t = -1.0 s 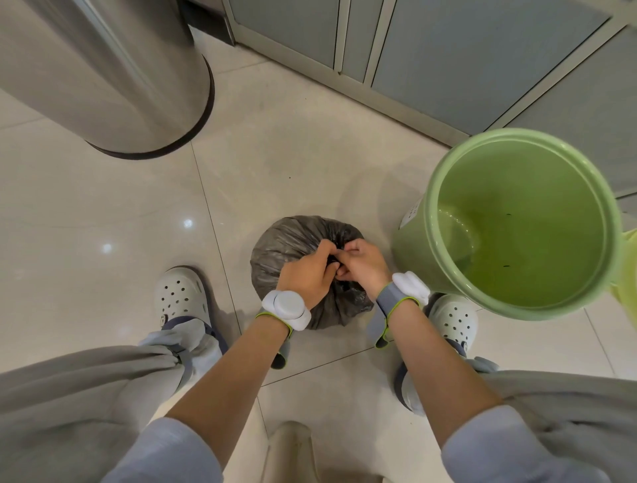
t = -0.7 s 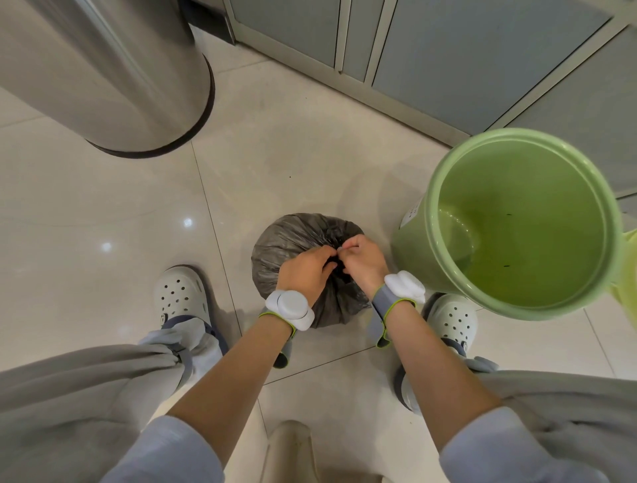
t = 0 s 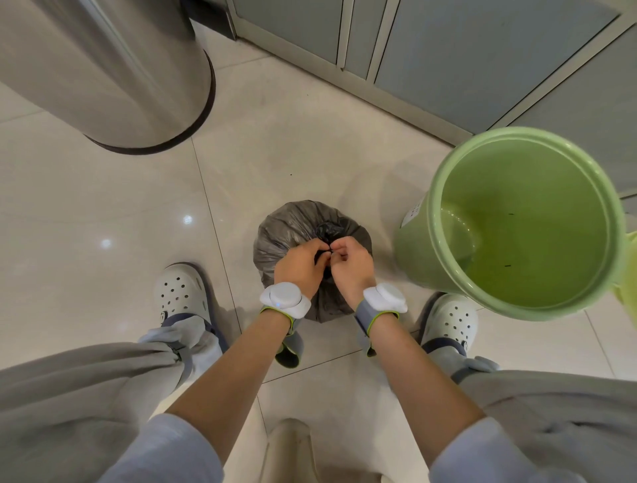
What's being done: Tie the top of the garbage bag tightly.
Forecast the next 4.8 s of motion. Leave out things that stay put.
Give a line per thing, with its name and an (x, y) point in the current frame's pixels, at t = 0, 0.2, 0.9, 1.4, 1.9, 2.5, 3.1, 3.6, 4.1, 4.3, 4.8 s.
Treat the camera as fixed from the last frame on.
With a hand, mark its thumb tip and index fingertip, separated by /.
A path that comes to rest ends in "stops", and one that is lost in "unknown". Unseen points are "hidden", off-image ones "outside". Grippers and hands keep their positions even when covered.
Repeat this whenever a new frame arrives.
dark gray garbage bag: (313, 256) (313, 255) (313, 254) (314, 259) (315, 261) (322, 272) (317, 263) (318, 262) (313, 244) (297, 194) (254, 69)
left hand: (327, 249)/(328, 245) (327, 251)/(315, 243) (326, 247)/(325, 242) (326, 254)/(328, 248) (328, 255)/(333, 252) (329, 253)/(319, 262) (327, 251)/(331, 253) (310, 246)/(309, 249) (297, 218)/(301, 225) (273, 169)/(280, 174) (237, 57)/(244, 60)
right hand: (339, 255)/(331, 247) (339, 252)/(330, 246) (336, 252)/(328, 246) (340, 258)/(332, 248) (348, 256)/(342, 247) (342, 257)/(334, 246) (344, 256)/(343, 258) (352, 258)/(354, 263) (339, 225)/(339, 229) (315, 173)/(316, 177) (268, 53)/(268, 56)

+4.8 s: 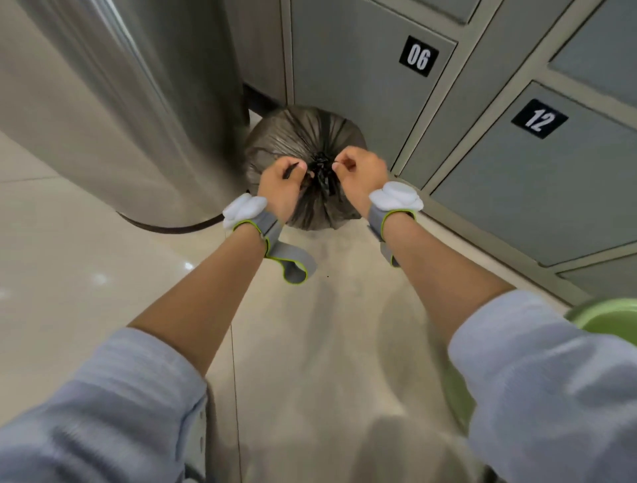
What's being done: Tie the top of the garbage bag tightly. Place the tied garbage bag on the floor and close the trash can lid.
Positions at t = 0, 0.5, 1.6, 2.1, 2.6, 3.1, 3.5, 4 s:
dark gray garbage bag: (307, 167) (304, 183) (304, 172) stops
left hand: (301, 167)/(308, 170) (309, 185)/(305, 186) outside unknown
right hand: (335, 165)/(333, 168) (331, 181)/(330, 176) unknown

